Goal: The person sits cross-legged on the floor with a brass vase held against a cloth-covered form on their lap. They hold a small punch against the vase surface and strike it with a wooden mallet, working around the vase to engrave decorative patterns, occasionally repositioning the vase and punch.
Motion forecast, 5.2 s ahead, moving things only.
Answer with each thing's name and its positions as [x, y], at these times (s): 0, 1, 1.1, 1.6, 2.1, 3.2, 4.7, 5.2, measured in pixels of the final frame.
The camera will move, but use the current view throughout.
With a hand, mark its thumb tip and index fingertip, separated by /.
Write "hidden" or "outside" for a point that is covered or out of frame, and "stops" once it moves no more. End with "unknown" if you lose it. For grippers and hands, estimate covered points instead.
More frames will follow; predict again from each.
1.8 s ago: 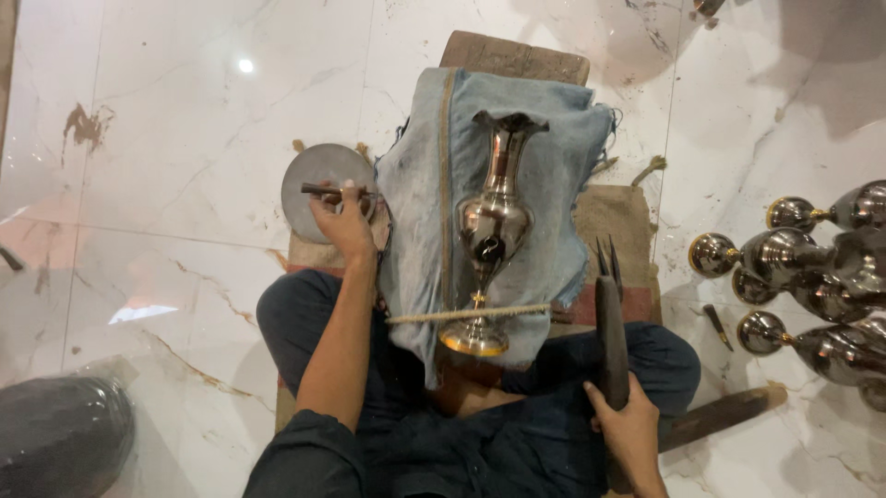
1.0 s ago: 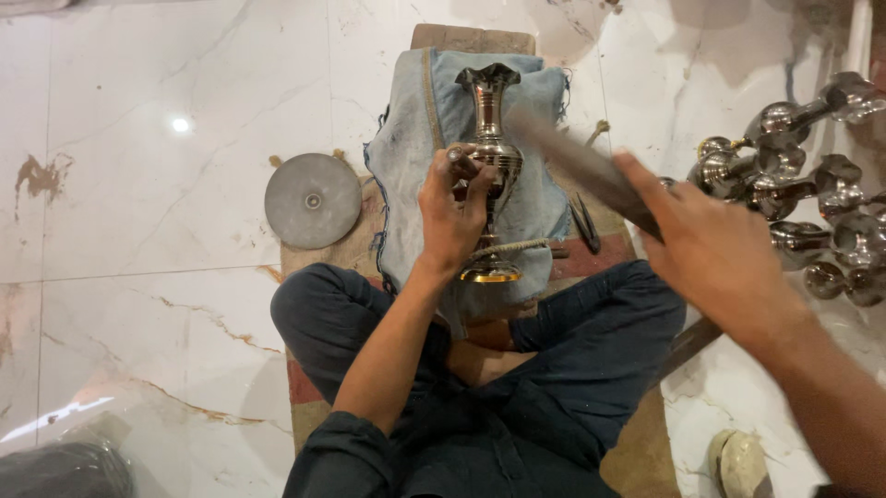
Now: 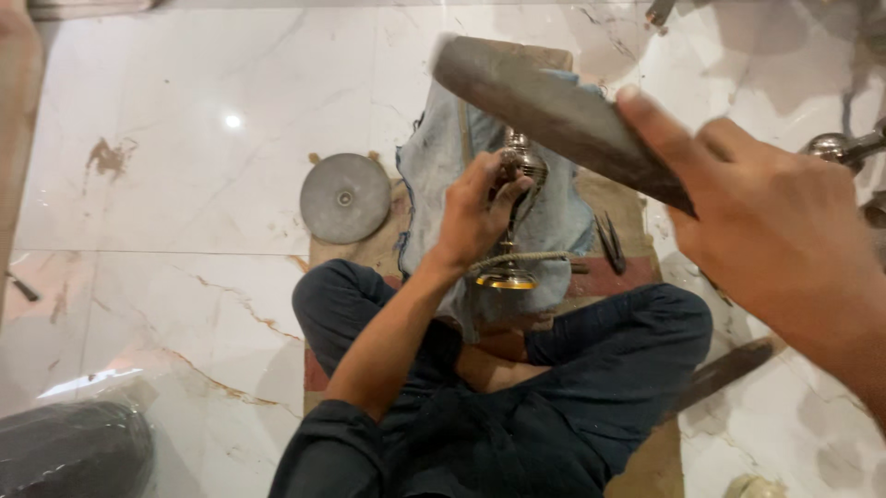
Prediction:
small metal punch: [508, 165] [571, 215] [571, 221] [550, 169] [536, 175] [451, 189] [540, 169] [602, 185]
long wooden mallet stick: [630, 145] [636, 284] [689, 311] [600, 257] [711, 251] [503, 145] [732, 180] [706, 257]
left hand: [527, 183]/[515, 161] [548, 229]/[591, 211] [543, 231]/[577, 217] [534, 188]/[571, 147] [519, 195]/[558, 160] [477, 186]/[461, 176] [560, 182]/[551, 164] [586, 205]/[622, 176]
right hand: [682, 198]/[620, 115] [616, 309]/[674, 284] [611, 311]/[668, 298] [596, 306]/[626, 245] [650, 265]/[702, 221] [548, 166]/[433, 131] [756, 197]/[694, 137] [689, 269]/[761, 216]

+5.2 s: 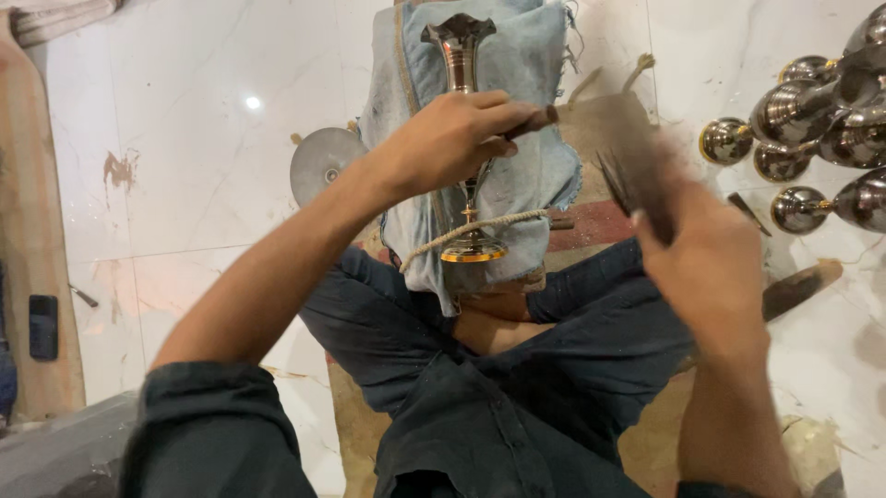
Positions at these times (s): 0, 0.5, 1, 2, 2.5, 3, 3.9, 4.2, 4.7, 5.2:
small metal punch: [523, 126] [508, 104] [416, 192] [513, 87] [530, 123] [506, 96] [420, 88] [453, 92] [486, 125] [475, 95]
long wooden mallet stick: [647, 191] [624, 241] [537, 238] [652, 122] [612, 184] [561, 199] [573, 34] [628, 76] [694, 178] [594, 166]
left hand: [510, 151]/[542, 112] [502, 131]/[527, 96] [434, 189]/[414, 165] [503, 113]/[525, 68] [507, 140]/[540, 115] [485, 118]/[517, 69] [442, 110]/[425, 77] [463, 118]/[462, 79] [468, 148]/[498, 118] [459, 124]/[486, 74]
right hand: [635, 206]/[700, 136] [582, 281]/[642, 236] [492, 272]/[527, 229] [625, 165]/[677, 81] [601, 217]/[661, 176] [558, 229]/[588, 170] [591, 82]/outside [612, 139]/[593, 32] [596, 223]/[641, 185] [578, 210]/[609, 153]

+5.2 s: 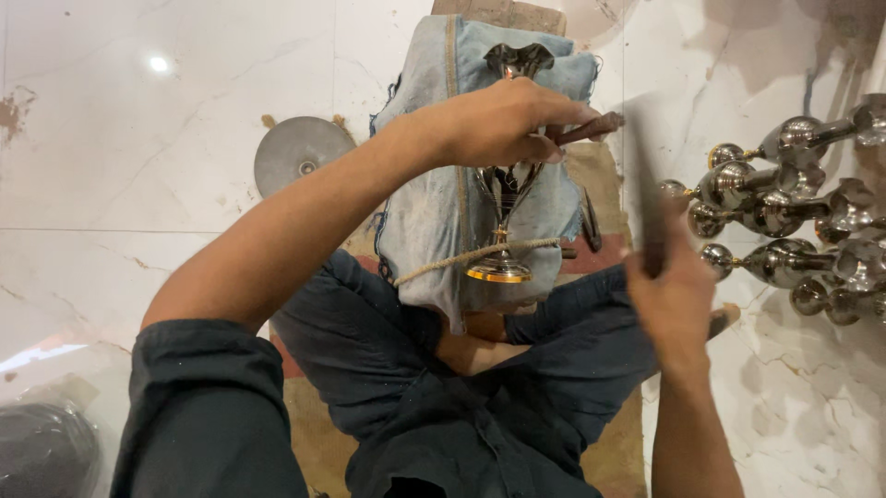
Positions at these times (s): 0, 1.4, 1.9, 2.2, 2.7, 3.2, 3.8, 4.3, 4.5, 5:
small metal punch: [580, 133] [393, 172] [486, 214] [537, 129] [554, 126] [588, 147] [592, 177] [586, 134] [584, 135] [526, 132]
long wooden mallet stick: [648, 214] [669, 195] [582, 273] [716, 206] [829, 118] [729, 194] [743, 260] [647, 228] [688, 199] [737, 142]
left hand: [555, 156]/[597, 116] [422, 170]/[396, 154] [517, 212]/[493, 187] [554, 152]/[541, 96] [566, 150]/[569, 101] [575, 174]/[616, 131] [567, 193]/[608, 168] [558, 152]/[614, 108] [558, 157]/[601, 115] [535, 157]/[537, 109]
right hand: [623, 251]/[667, 206] [668, 214]/[635, 140] [544, 301]/[580, 255] [645, 258]/[744, 195] [748, 156]/[829, 61] [694, 228]/[765, 164] [649, 266]/[722, 243] [633, 254]/[684, 200] [678, 228]/[767, 184] [701, 182]/[732, 86]

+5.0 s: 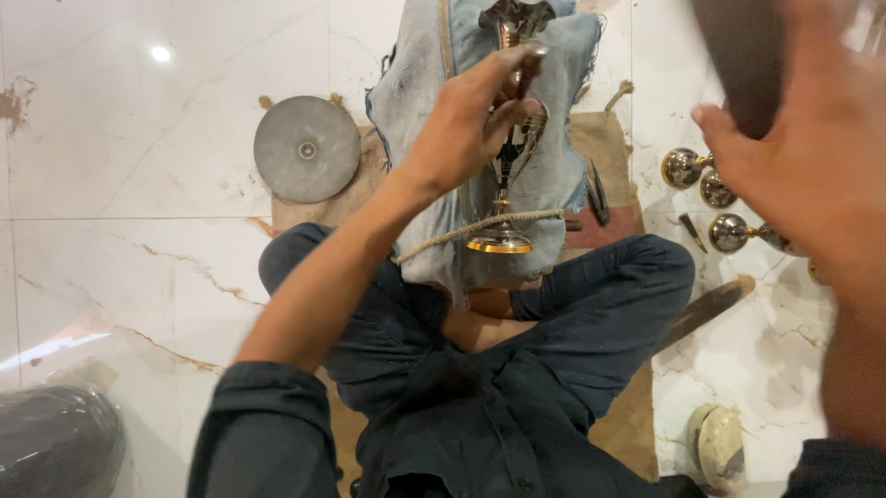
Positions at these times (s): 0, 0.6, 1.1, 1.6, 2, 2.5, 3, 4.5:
small metal punch: [522, 80] [486, 140] [564, 109] [577, 89] [542, 82] [506, 91] [457, 132] [582, 133]
long wooden mallet stick: [748, 69] [647, 110] [771, 138] [694, 207] [733, 137] [716, 77] [558, 92] [699, 178]
left hand: [533, 107]/[533, 54] [515, 122]/[496, 111] [557, 133]/[579, 93] [566, 122]/[606, 75] [535, 116]/[554, 52] [515, 119]/[517, 63] [490, 131]/[466, 116] [567, 154]/[596, 119]
right hand: [709, 119]/[742, 5] [688, 104]/[573, 32] [742, 174]/[782, 95] [646, 254]/[719, 200] [677, 180]/[715, 122] [709, 128]/[706, 26] [639, 112]/[508, 36] [711, 225]/[736, 164]

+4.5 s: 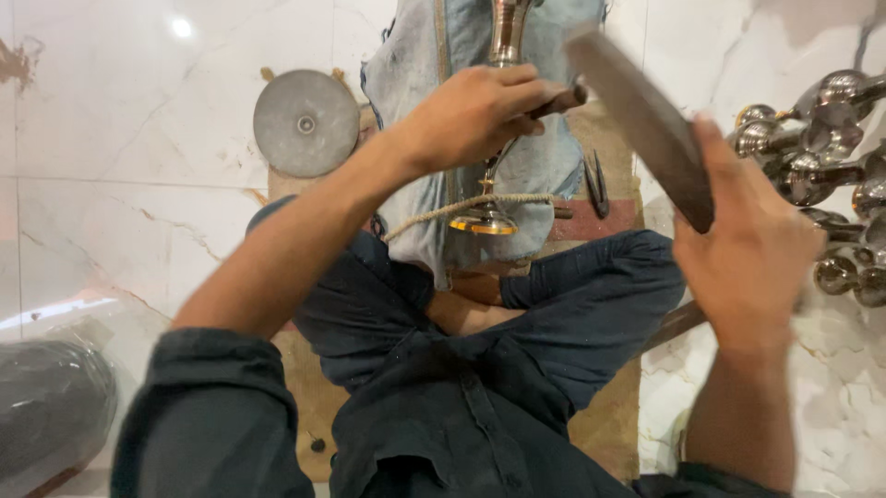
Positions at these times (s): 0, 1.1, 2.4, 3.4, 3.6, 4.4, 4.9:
small metal punch: [552, 105] [469, 68] [337, 120] [560, 129] [556, 142] [471, 102] [511, 105]
long wooden mallet stick: [671, 159] [649, 84] [602, 170] [696, 229] [690, 258] [596, 189] [631, 166]
left hand: [537, 127]/[566, 90] [483, 100]/[479, 49] [368, 115]/[341, 105] [533, 149]/[586, 112] [531, 154]/[576, 130] [499, 121]/[485, 81] [519, 131]/[520, 112]
right hand: [682, 210]/[707, 144] [677, 111]/[688, 48] [607, 204]/[616, 128] [595, 246]/[627, 228] [621, 281]/[655, 255] [597, 243]/[625, 170] [635, 245]/[680, 141]

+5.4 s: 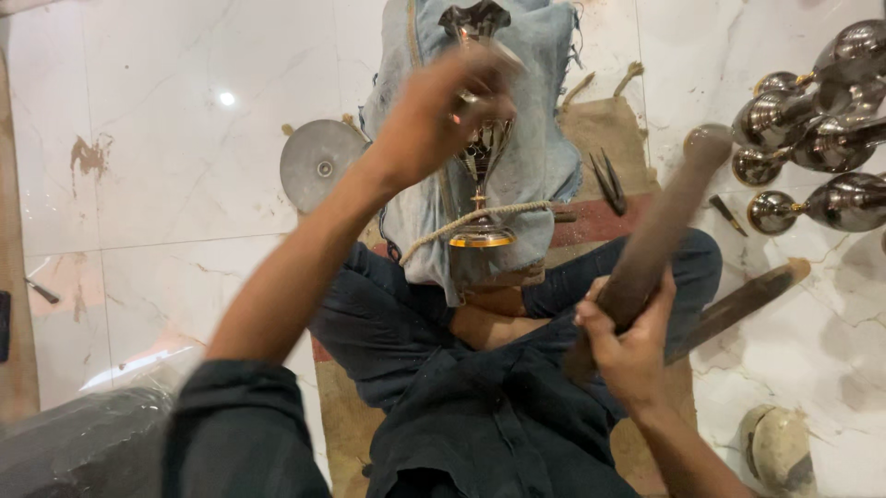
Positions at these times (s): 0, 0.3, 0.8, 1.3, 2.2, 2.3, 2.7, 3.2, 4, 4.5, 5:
small metal punch: [490, 75] [421, 170] [435, 127] [548, 142] [428, 122] [439, 137] [447, 158] [508, 120] [413, 155] [439, 112] [541, 124]
long wooden mallet stick: [645, 259] [556, 226] [690, 219] [680, 191] [638, 133] [617, 142] [551, 128] [628, 133] [580, 211] [652, 150] [724, 215]
left hand: [504, 114]/[516, 74] [446, 167]/[418, 146] [468, 147]/[448, 111] [525, 158]/[566, 126] [476, 130]/[456, 107] [474, 138]/[442, 115] [474, 144]/[448, 127] [513, 137]/[511, 108] [439, 149]/[411, 128] [476, 139]/[458, 98] [521, 145]/[562, 105]
right hand: [584, 298]/[640, 238] [507, 277]/[530, 222] [566, 238]/[630, 182] [625, 237]/[706, 197] [634, 196]/[663, 105] [638, 198]/[645, 107] [578, 168]/[543, 62] [657, 179]/[630, 110] [528, 259]/[567, 208] [558, 222]/[619, 162] [646, 203]/[772, 164]

